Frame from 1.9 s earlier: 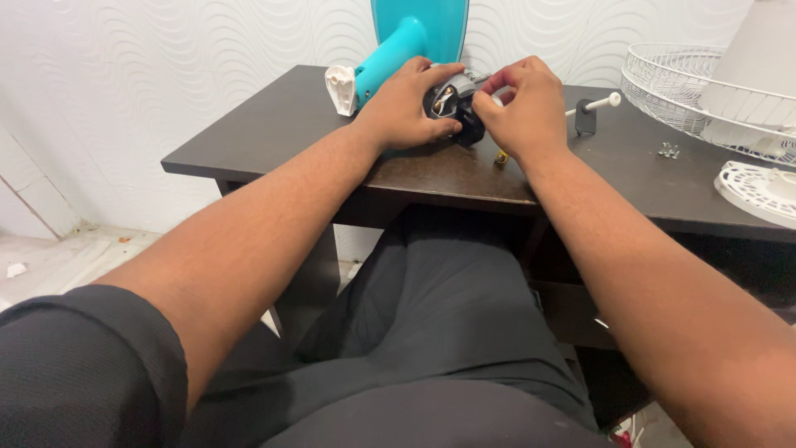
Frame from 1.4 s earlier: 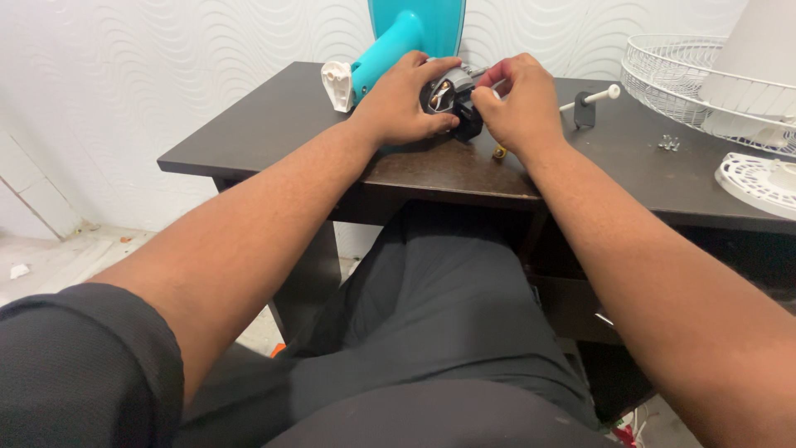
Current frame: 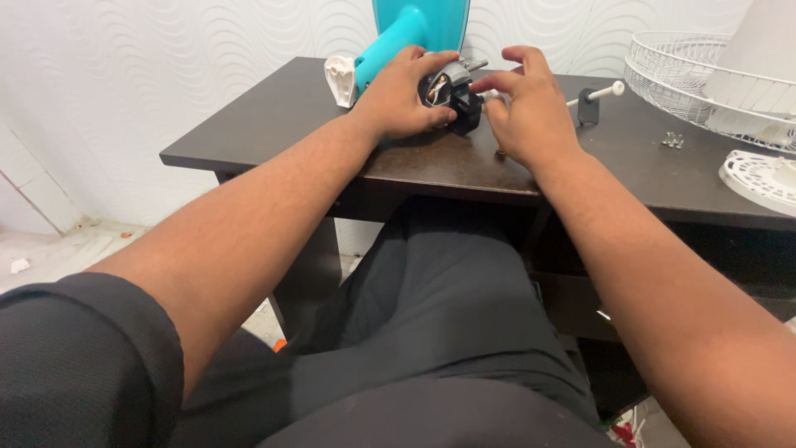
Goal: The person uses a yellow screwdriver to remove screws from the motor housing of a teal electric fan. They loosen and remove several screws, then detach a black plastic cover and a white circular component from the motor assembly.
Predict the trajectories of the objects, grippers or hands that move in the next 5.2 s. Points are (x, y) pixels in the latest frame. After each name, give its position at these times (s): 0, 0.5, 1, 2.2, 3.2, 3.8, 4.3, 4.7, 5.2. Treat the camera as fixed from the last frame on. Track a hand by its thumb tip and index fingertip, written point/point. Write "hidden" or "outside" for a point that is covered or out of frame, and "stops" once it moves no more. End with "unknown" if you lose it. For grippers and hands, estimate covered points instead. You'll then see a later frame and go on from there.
yellow screwdriver: (501, 153) (501, 153) (501, 153) (510, 89) (516, 89) (528, 93) (512, 85) (505, 113) (497, 145)
right hand: (495, 102)/(478, 92) (487, 101)/(477, 93) (493, 92)/(480, 90) (523, 76)/(527, 84) (515, 78)/(525, 83) (502, 75)/(515, 65) (527, 79)/(526, 75) (514, 125)/(510, 127) (478, 92)/(485, 88)

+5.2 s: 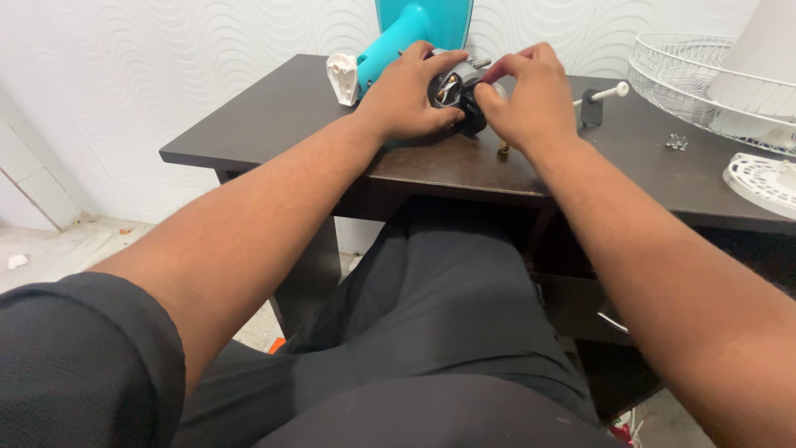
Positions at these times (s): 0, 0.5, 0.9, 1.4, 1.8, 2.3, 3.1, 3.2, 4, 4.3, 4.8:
small metal screw: (479, 82) (482, 81) (481, 83) (482, 84) (484, 85) (485, 92) (486, 94) (485, 93) (628, 143) (651, 157) hidden
right hand: (483, 90)/(491, 86) (487, 85)/(493, 90) (487, 86)/(494, 87) (488, 88)/(494, 90) (493, 87)/(491, 85) (501, 96)/(489, 91) (497, 102)/(491, 93) (494, 99)/(491, 92) (634, 148)/(641, 141) (657, 159)/(668, 155) (684, 155)/(677, 150)

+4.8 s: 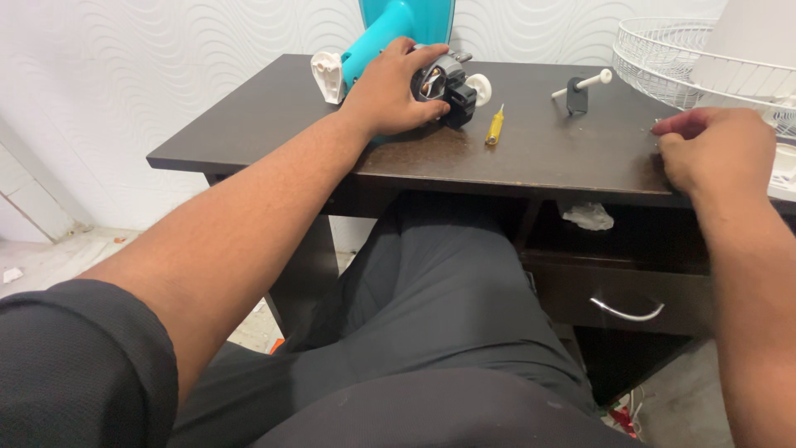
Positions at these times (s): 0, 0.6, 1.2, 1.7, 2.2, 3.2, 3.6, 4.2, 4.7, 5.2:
right hand: (669, 138)/(663, 134) (664, 151)/(677, 147) (607, 153)/(633, 159) (608, 142)/(639, 158) (617, 145)/(647, 163) (621, 140)/(658, 154) (616, 140)/(657, 137) (612, 138)/(652, 130) (609, 140)/(632, 121) (607, 136)/(639, 120)

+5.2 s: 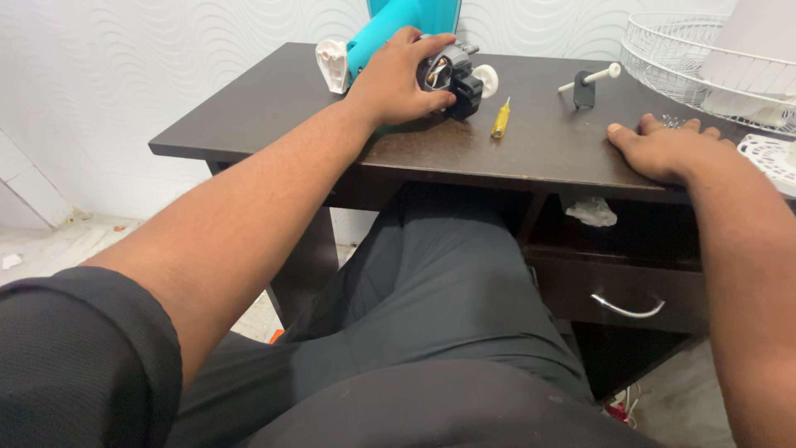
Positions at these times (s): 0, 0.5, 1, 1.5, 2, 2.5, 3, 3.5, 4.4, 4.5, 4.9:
black and silver fan motor: (453, 77) (451, 76) (450, 73) (451, 75) (447, 76) (446, 76) (442, 78) (436, 74) (427, 67) (421, 62) (422, 59)
yellow screwdriver: (501, 118) (501, 118) (501, 118) (501, 118) (501, 118) (501, 114) (517, 90) (512, 83) (496, 85) stops
left hand: (448, 102)/(449, 36) (447, 100)/(450, 34) (447, 99)/(450, 31) (447, 101)/(448, 34) (445, 102)/(446, 32) (442, 101)/(445, 33) (430, 94)/(454, 37) (457, 89)/(446, 42) (444, 106)/(433, 44) (444, 92)/(423, 36) (439, 49)/(404, 40)
right hand: (614, 131)/(647, 116) (616, 131)/(650, 117) (620, 131)/(653, 118) (623, 130)/(667, 115) (507, 117)/(547, 100) (493, 112)/(515, 96) (522, 89)/(528, 99) (508, 91)/(523, 106) (494, 95)/(511, 99) (497, 97)/(510, 99) (493, 95)/(505, 95)

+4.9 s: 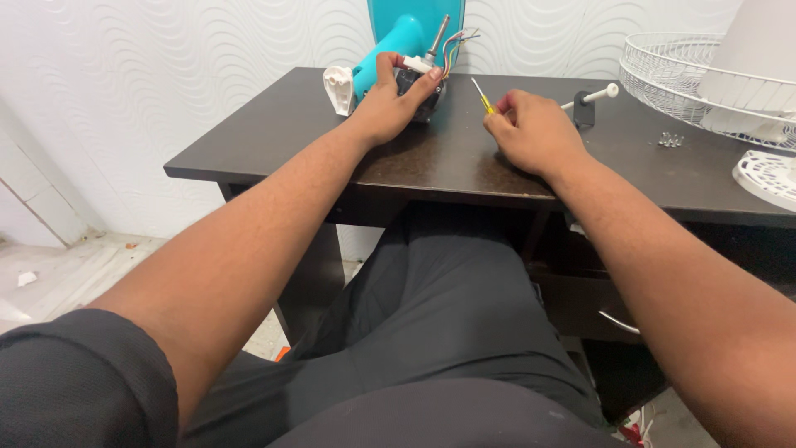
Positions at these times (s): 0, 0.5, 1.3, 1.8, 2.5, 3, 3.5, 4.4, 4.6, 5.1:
yellow screwdriver: (489, 107) (474, 107) (477, 116) (478, 112) (472, 109) (483, 109) (481, 109) (467, 108) (476, 114) (478, 111)
left hand: (435, 74)/(401, 64) (445, 107)/(401, 66) (451, 123)/(386, 48) (451, 128)/(404, 48) stops
right hand: (489, 116)/(501, 116) (485, 104)/(484, 107) (489, 109)/(483, 114) (493, 108)/(486, 113) (478, 106)/(490, 109) (470, 110)/(480, 100) (469, 112)/(480, 103) (466, 112)/(474, 114) (472, 118)/(465, 109) (464, 116)/(472, 104)

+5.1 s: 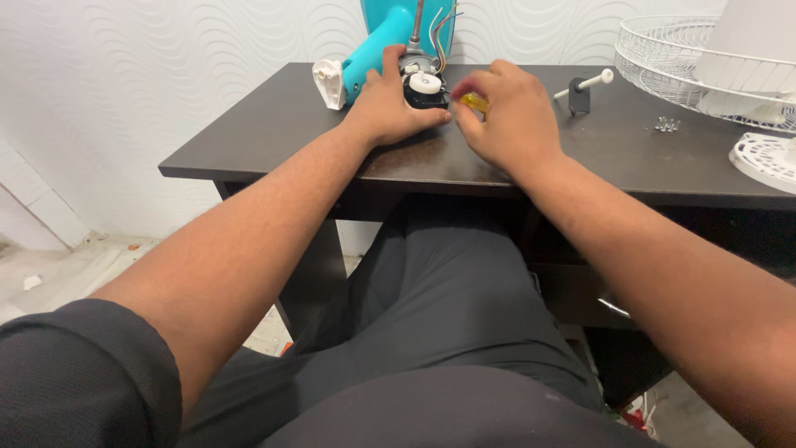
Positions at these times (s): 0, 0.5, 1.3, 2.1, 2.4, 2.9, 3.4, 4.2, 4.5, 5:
yellow screwdriver: (471, 102) (476, 102) (473, 105) (482, 103) (472, 106) (476, 103) (473, 103) (496, 76) (499, 75) (495, 80)
left hand: (444, 122)/(397, 45) (442, 123)/(395, 46) (441, 123)/(396, 46) (438, 121)/(399, 46) (438, 121)/(399, 46) (438, 122)/(399, 46) (439, 121)/(400, 46) (440, 125)/(403, 48) (436, 133)/(415, 46) (434, 134)/(420, 46)
right hand: (458, 107)/(465, 95) (452, 95)/(462, 89) (459, 108)/(459, 93) (457, 95)/(463, 91) (461, 111)/(458, 95) (458, 99)/(468, 90) (462, 106)/(464, 91) (479, 74)/(485, 76) (486, 75)/(487, 74) (482, 80)/(482, 86)

